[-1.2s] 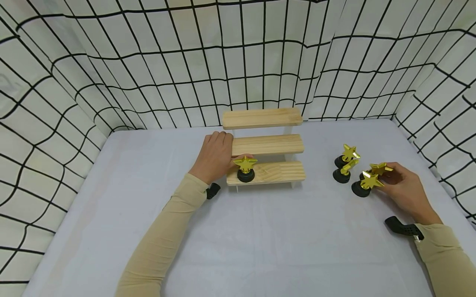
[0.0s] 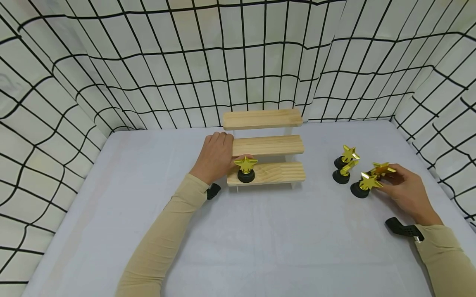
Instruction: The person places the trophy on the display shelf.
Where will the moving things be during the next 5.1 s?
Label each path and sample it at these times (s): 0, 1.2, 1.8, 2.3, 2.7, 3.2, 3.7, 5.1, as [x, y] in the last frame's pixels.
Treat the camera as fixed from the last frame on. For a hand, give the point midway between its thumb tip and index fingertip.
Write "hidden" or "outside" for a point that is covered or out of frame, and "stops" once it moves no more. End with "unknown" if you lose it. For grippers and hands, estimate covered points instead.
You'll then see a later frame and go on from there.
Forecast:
gold star trophy with black base: [377, 172] [389, 168] [394, 165] [395, 160] [396, 156] [391, 151] [382, 151] [345, 154]
right hand: [365, 177] [373, 172] [378, 167] [379, 162] [379, 159] [376, 156] [367, 155] [333, 160]

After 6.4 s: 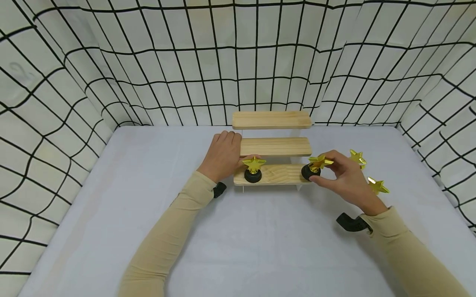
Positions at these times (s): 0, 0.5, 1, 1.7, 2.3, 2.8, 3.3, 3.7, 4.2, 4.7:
gold star trophy with black base: [315, 167] [305, 169] [299, 169] [296, 168] stops
right hand: [303, 171] [294, 173] [288, 172] [286, 170] [287, 170] [303, 170] [318, 169] [332, 170] [346, 170] [358, 171]

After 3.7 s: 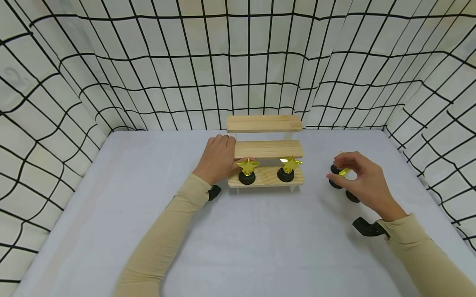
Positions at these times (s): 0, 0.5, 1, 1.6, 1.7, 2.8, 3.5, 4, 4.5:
gold star trophy with black base: [353, 196] [353, 196] [353, 196] [353, 196] [353, 196] [363, 189] stops
right hand: [322, 170] [336, 171] [347, 171] [350, 176] [349, 178] [346, 187] [347, 191] stops

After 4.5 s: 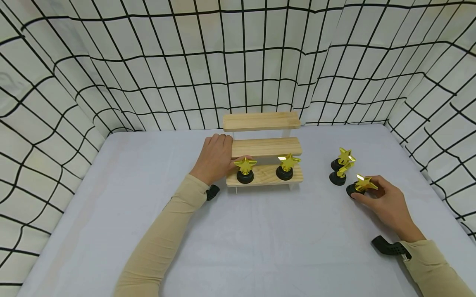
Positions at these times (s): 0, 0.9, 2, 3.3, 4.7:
gold star trophy with black base: [360, 187] [358, 185] [361, 178] [364, 164] [335, 153]
right hand: [346, 188] [345, 187] [349, 180] [351, 168] [325, 160]

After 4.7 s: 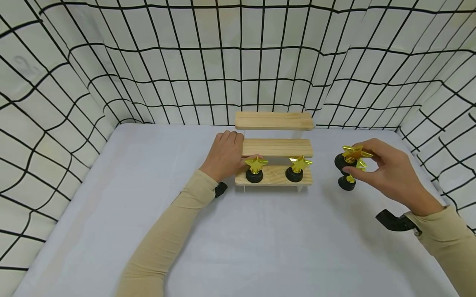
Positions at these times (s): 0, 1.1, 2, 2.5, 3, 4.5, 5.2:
gold star trophy with black base: [350, 158] [327, 145] [302, 137] [286, 133] [273, 134] [256, 138] [255, 140]
right hand: [339, 164] [315, 152] [291, 143] [274, 137] [262, 137] [243, 141] [243, 143]

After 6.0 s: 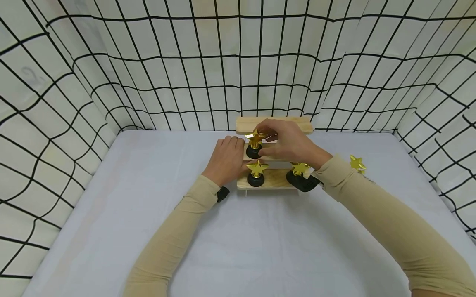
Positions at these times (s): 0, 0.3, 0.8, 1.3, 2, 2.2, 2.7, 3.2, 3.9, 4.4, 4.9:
right hand: [249, 144] [255, 138] [272, 132] [293, 125] [318, 131] [323, 134] [334, 142] [341, 152] [342, 167] [343, 171] [342, 171]

